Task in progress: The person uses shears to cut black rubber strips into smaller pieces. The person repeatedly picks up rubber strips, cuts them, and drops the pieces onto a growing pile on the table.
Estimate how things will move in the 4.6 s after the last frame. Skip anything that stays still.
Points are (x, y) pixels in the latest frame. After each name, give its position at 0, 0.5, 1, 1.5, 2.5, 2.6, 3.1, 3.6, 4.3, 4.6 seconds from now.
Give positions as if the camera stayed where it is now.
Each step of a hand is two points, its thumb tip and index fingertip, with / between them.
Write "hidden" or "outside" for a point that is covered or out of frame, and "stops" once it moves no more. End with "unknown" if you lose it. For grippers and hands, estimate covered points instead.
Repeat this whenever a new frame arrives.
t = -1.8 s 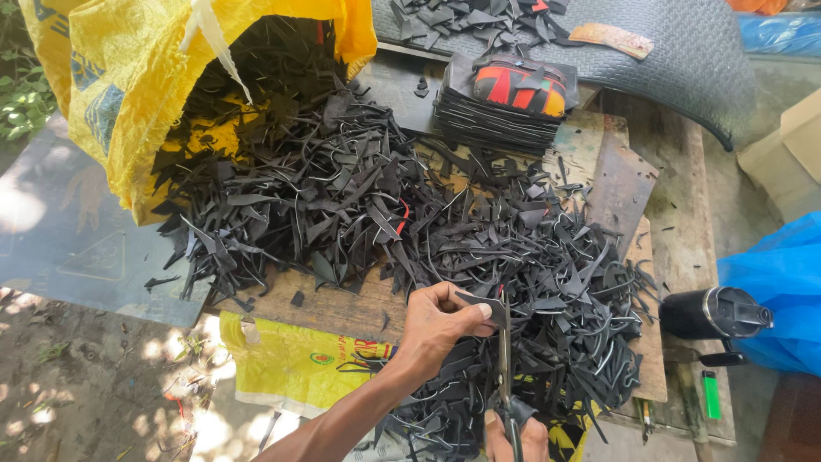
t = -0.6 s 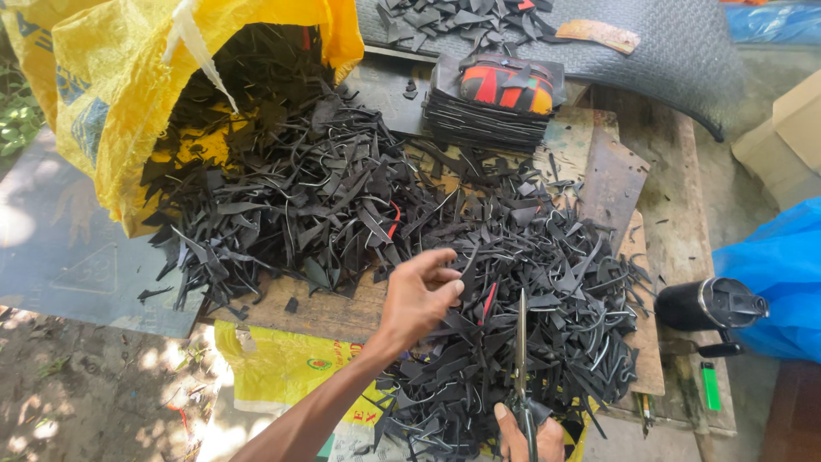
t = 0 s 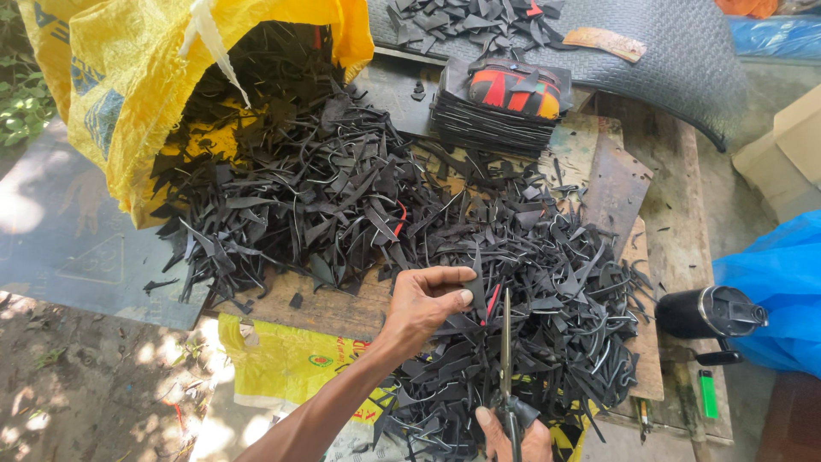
large black-handled shears: (505, 398) (494, 390) (491, 384) (501, 387) (495, 390) (491, 390) (489, 386) (490, 383) (496, 386) (495, 389)
white-edged black rubber scrap: (477, 289) (478, 294) (477, 299) (473, 293) (457, 277) (458, 276) (465, 287) (471, 291) stops
left hand: (470, 298)/(473, 275) (472, 300)/(476, 273) (477, 307)/(479, 281) (471, 301)/(466, 278) (463, 290)/(453, 253) (463, 288)/(454, 259) (469, 299)/(468, 273) (475, 304)/(476, 277) stops
right hand: (480, 412)/(489, 420) (471, 417)/(476, 411) (469, 415)/(474, 403) (477, 404)/(484, 408) (472, 417)/(474, 413) (469, 420)/(472, 420) (465, 418)/(474, 410) (465, 411)/(474, 411) (487, 422)/(479, 411) (489, 425)/(482, 424)

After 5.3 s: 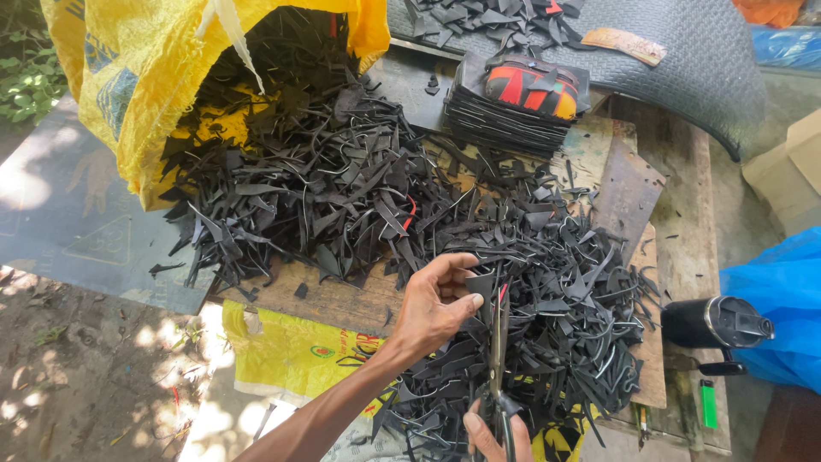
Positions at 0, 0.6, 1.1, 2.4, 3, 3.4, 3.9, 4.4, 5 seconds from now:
large black-handled shears: (496, 389) (511, 394) (533, 393) (520, 367) (533, 347) (510, 381) (500, 374) (507, 381) (544, 330)
white-edged black rubber scrap: (481, 286) (459, 357) hidden hidden hidden hidden hidden hidden hidden
oblong black rubber scrap: hidden hidden hidden (483, 306) (487, 313) (465, 273) (480, 292) (486, 293) (494, 317)
left hand: (479, 302)/(478, 267) (453, 353)/(476, 344) (479, 325)/(492, 301) (479, 309)/(479, 290) (484, 310)/(485, 292) (465, 276)/(452, 275) (480, 297)/(467, 295) (482, 303)/(477, 288) (491, 322)/(487, 302)
right hand: (469, 416)/(473, 416) (487, 414)/(493, 413) (509, 412)/(513, 420) (492, 388)/(491, 393) (503, 371)/(494, 370) (477, 415)/(481, 399) (474, 398)/(473, 397) (480, 416)/(479, 399) (500, 356)/(499, 353)

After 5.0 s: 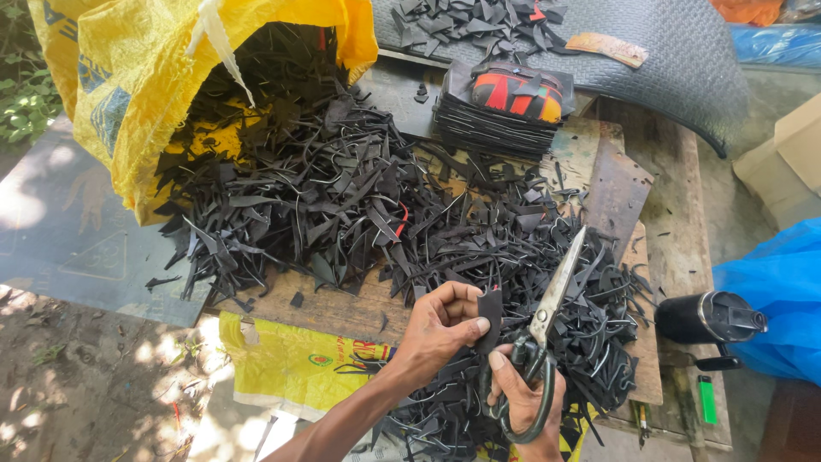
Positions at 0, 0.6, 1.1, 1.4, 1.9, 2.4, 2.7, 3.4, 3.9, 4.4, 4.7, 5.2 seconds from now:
large black-handled shears: (539, 330) (527, 318) (537, 319) (546, 268) (562, 281) (526, 306) (515, 321) (496, 359) (496, 361) (498, 367) stops
oblong black rubber scrap: (489, 318) (492, 321) (488, 323) (496, 346) (497, 321) (490, 304) (478, 284) (483, 271) (485, 276) (488, 280) stops
left hand: (485, 324)/(482, 304) (485, 314)/(484, 303) (485, 328)/(489, 304) (495, 345)/(503, 319) (493, 335)/(499, 307) (488, 321)/(492, 289) (478, 301)/(481, 268) (483, 286)/(487, 253) (485, 293)/(489, 257) (488, 296)/(491, 262) stops
right hand: (496, 357)/(496, 354) (494, 355)/(496, 369) (507, 347)/(506, 359) (515, 308)/(513, 310) (523, 307)/(519, 315) (490, 341)/(494, 352) (481, 361)/(485, 362) (472, 398)/(482, 384) (468, 394)/(476, 388) (478, 395)/(477, 391) (486, 399)/(480, 403) (481, 396)/(479, 413)

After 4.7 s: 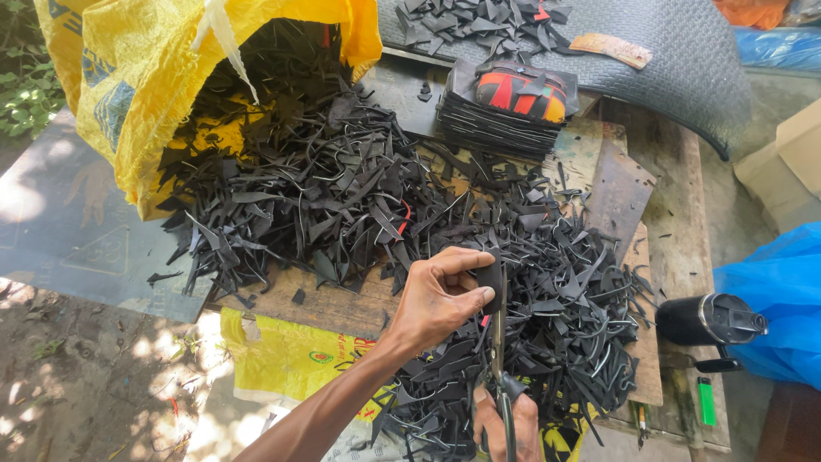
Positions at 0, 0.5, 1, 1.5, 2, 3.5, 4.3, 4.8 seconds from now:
large black-handled shears: (498, 367) (497, 372) (496, 375) (504, 372) (511, 369) (514, 379) (517, 381) (534, 323)
oblong black rubber scrap: (489, 278) (490, 282) (491, 285) (499, 306) (483, 286) hidden hidden hidden
narrow black rubber strip: hidden hidden hidden hidden hidden (474, 288) (471, 290) (494, 327)
left hand: (489, 295)/(492, 262) (490, 297)/(493, 264) (490, 302)/(494, 269) (498, 322)/(503, 290) (481, 298)/(480, 267) (467, 280)/(467, 272) (466, 285)/(469, 267) (490, 311)/(493, 306)
right hand: (485, 397)/(479, 401) (480, 394)/(477, 411) (478, 397)/(475, 406) (485, 389)/(483, 408) (480, 390)/(483, 396) (492, 403)/(492, 416) (492, 398)/(494, 410) (498, 351)/(502, 353)

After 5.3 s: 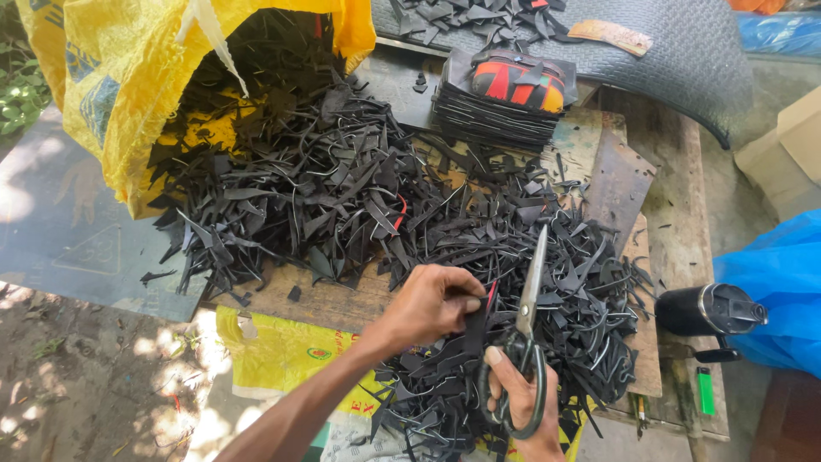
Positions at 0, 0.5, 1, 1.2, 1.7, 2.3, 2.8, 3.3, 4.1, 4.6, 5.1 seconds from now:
large black-handled shears: (525, 327) (555, 361) (556, 358) (557, 357) (554, 359) (553, 363) (556, 363) (535, 309) (512, 345) (489, 360) (493, 357)
handful of black rubber scraps: (449, 257) (449, 257) (470, 266) (473, 261) (466, 277) (476, 318) (476, 318) hidden hidden hidden hidden
wide triangular black rubber scrap: hidden hidden hidden hidden hidden (486, 260) (482, 275) (491, 306) (465, 272) (467, 267) (473, 276)
left hand: (474, 312)/(481, 307) (431, 286)/(468, 230) (438, 302)/(482, 246) (458, 265)/(479, 245) (431, 236)/(427, 185) (472, 266)/(478, 245) (480, 258)/(477, 259) (486, 300)/(490, 293) (468, 281)/(471, 249) (472, 284)/(478, 245) (476, 295)/(482, 253)
right hand: (496, 358)/(492, 366) (523, 385)/(520, 391) (528, 380)/(526, 392) (527, 379)/(526, 391) (526, 381)/(524, 390) (524, 384)/(522, 393) (525, 386)/(524, 398) (498, 338)/(497, 335) (478, 374)/(481, 377) (463, 409)/(474, 388) (458, 400)/(473, 382)

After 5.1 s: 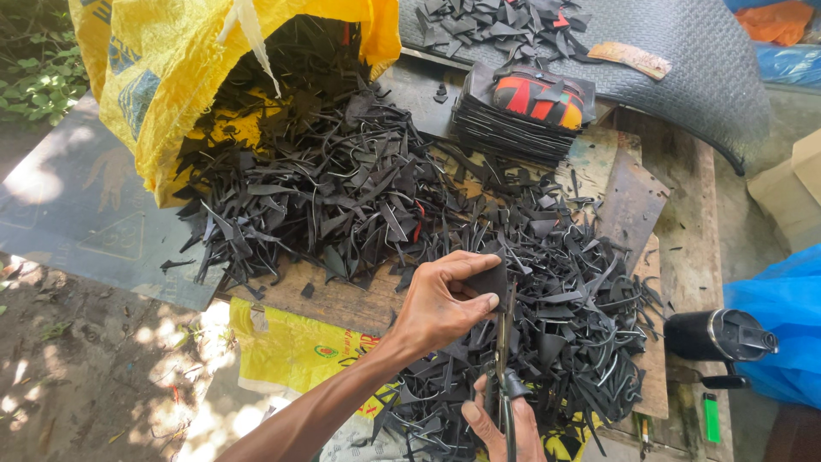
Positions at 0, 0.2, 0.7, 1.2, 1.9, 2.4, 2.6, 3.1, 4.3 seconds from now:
large black-handled shears: (502, 366) (503, 367) (505, 370) (505, 374) (504, 378) (516, 359) (514, 362) (515, 372) (516, 374)
wide triangular black rubber scrap: (489, 282) (491, 286) (493, 287) (495, 288) (497, 289) (507, 307) (506, 308) (509, 312) (491, 284)
left hand: (492, 301)/(499, 260) (493, 303)/(500, 263) (496, 306)/(503, 264) (494, 306)/(502, 266) (499, 304)/(506, 269) (507, 324)/(516, 286) (509, 325)/(516, 287) (510, 328)/(519, 290) (480, 283)/(473, 276)
right hand: (465, 407)/(480, 390) (474, 401)/(481, 399) (486, 400)/(484, 400) (491, 404)/(488, 413) (486, 403)/(481, 412) (493, 384)/(490, 387) (496, 389)/(490, 393) (496, 395)/(491, 406) (489, 394)/(485, 398)

